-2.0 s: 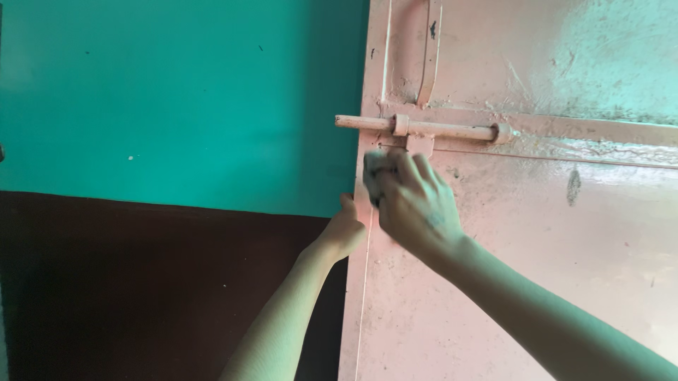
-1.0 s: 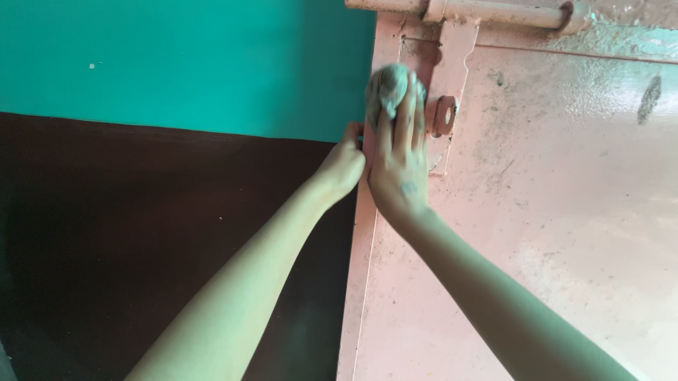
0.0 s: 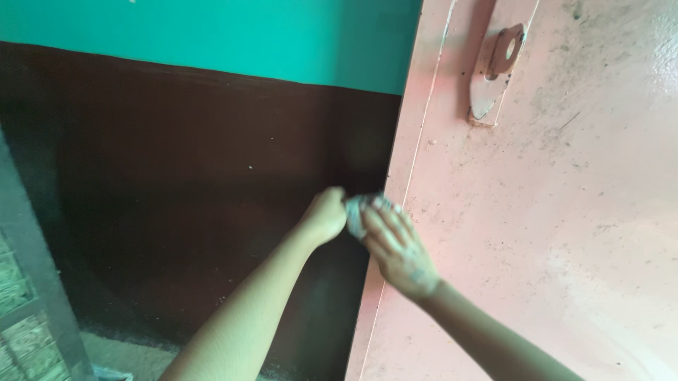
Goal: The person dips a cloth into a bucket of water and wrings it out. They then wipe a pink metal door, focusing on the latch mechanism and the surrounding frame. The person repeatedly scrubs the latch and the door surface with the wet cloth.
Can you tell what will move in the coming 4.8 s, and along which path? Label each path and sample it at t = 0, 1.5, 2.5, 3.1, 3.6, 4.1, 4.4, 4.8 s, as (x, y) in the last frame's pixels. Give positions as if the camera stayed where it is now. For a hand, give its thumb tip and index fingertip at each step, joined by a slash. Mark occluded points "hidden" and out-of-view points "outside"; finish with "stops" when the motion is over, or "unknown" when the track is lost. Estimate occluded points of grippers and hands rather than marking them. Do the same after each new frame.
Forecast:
grey wet cloth: (362, 214) (372, 109) (386, 37) (355, 206) (376, 11) outside (374, 63) (360, 170)
left hand: (344, 200)/(345, 200) (338, 238)/(344, 233) (320, 216)/(326, 215) (323, 232)/(330, 228) (341, 123)/(354, 112) (338, 132)/(350, 119) (333, 178)/(344, 168) (314, 216)/(325, 205)
right hand: (372, 242)/(360, 223) (396, 132)/(381, 112) (393, 52)/(398, 43) (364, 216)/(365, 208) (391, 28)/(389, 17) outside (385, 80)/(382, 69) (368, 188)/(361, 172)

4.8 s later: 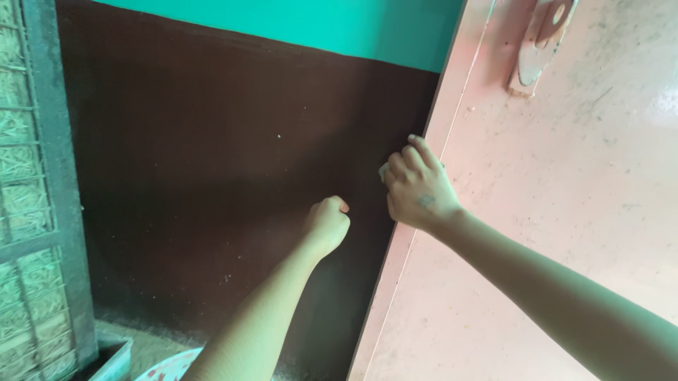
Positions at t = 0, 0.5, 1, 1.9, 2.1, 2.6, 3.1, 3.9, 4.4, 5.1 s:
grey wet cloth: (388, 173) (376, 169) (347, 297) (338, 313) (346, 267) (334, 358) (375, 194) (367, 225) (368, 225) (386, 289)
left hand: (336, 217)/(345, 208) (332, 264)/(339, 254) (327, 302)/(331, 293) (314, 339)/(313, 326) (316, 337)/(316, 323) (316, 331)/(315, 317) (340, 286)/(344, 270) (331, 277)/(335, 258) (334, 293)/(336, 281) (360, 321)/(359, 293)
right hand: (395, 190)/(389, 175) (386, 185)/(381, 172) (365, 306)/(348, 301) (359, 327)/(346, 316) (366, 290)/(357, 280) (353, 367)/(332, 357) (397, 218)/(377, 202) (392, 244)/(369, 227) (386, 251)/(379, 241) (418, 282)/(405, 289)

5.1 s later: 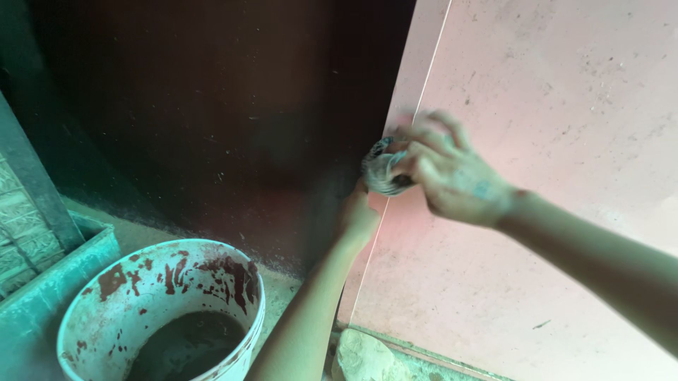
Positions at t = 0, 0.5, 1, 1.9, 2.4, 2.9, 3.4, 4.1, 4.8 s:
grey wet cloth: (387, 167) (438, 142) (416, 154) (436, 113) (429, 96) (424, 111) outside outside (436, 128)
left hand: (367, 206)/(368, 178) (369, 193)/(371, 187) (370, 193)/(375, 188) (367, 203)/(368, 194) (362, 198)/(362, 191) (388, 157)/(365, 120) (423, 100)/(389, 47) outside (386, 101)/(402, 54)
right hand: (429, 158)/(410, 167) (434, 192)/(427, 169) (411, 170)/(437, 106) (459, 148)/(434, 92) (464, 125)/(420, 102) (451, 143)/(419, 114) outside outside (456, 160)/(427, 128)

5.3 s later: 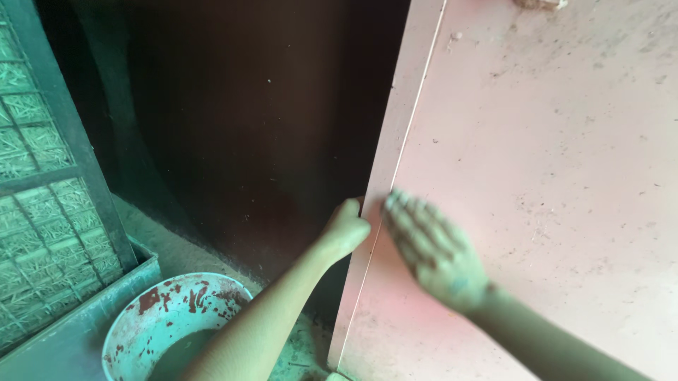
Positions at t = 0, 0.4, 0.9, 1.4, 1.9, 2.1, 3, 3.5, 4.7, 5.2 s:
grey wet cloth: (396, 201) (411, 170) (411, 173) (416, 197) (550, 60) (561, 63) outside outside outside outside
left hand: (360, 225)/(371, 203) (365, 226)/(368, 210) (365, 220)/(367, 206) (363, 221)/(361, 214) (473, 128)/(444, 32) (506, 101)/outside outside outside outside outside
right hand: (406, 234)/(384, 215) (441, 209)/(404, 191) (433, 203)/(402, 189) (441, 229)/(409, 206) (579, 102)/(543, 64) (571, 114)/(530, 90) outside outside outside outside

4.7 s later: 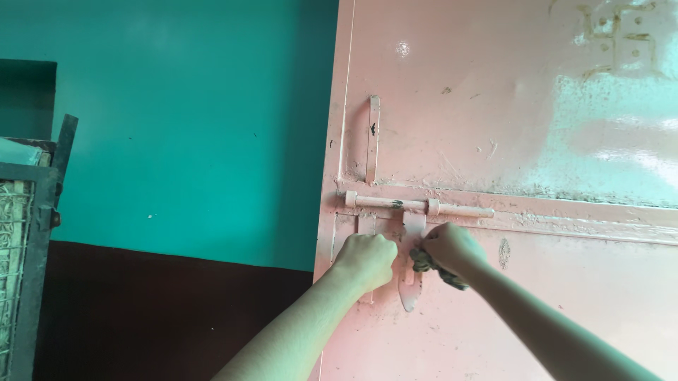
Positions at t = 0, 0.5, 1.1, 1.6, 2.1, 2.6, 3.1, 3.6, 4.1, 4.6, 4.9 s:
grey wet cloth: (432, 265) (414, 233) (382, 228) (379, 237) (376, 255) (373, 283) (356, 296) (353, 300) (355, 300) (365, 305) (369, 294)
pink sliding bolt with hasp: (414, 215) (422, 195) (409, 214) stops
left hand: (378, 264)/(380, 263) (365, 248)/(360, 254) (371, 247)/(364, 250) (369, 252)/(356, 249) (369, 255)/(358, 258) (369, 259)/(355, 258) (369, 258)/(361, 259) stops
right hand: (421, 243)/(425, 251) (414, 231)/(424, 223) (385, 247)/(381, 220) (382, 253)/(378, 230) (383, 275)/(375, 268) (378, 294)/(366, 285) (374, 310)/(353, 303) (370, 316)/(350, 304) (368, 313)/(352, 302) (387, 322)/(363, 311) (380, 302)/(366, 289)

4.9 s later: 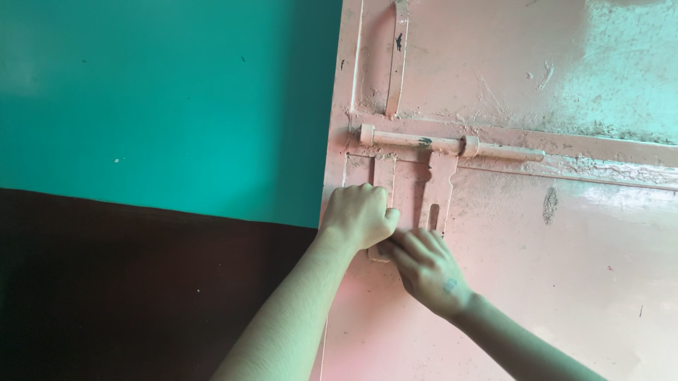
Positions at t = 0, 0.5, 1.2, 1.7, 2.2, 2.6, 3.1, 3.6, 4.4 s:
grey wet cloth: (385, 249) (387, 240) (391, 252) (381, 256) (360, 272) (343, 285) (359, 299) (388, 318) hidden
left hand: (389, 210)/(376, 212) (381, 209)/(370, 213) (377, 210)/(368, 214) (377, 208)/(363, 217) (378, 207)/(365, 217) (376, 206)/(363, 215) (374, 205)/(365, 214) (373, 204)/(362, 212) (374, 199)/(363, 206)
right hand: (397, 258)/(382, 243) (400, 260)/(380, 246) (411, 271)/(386, 255) (405, 273)/(387, 258) (353, 293)/(340, 281) (360, 298)/(347, 292) (376, 305)/(364, 303) (404, 331)/(392, 331) (342, 321)/(328, 318)

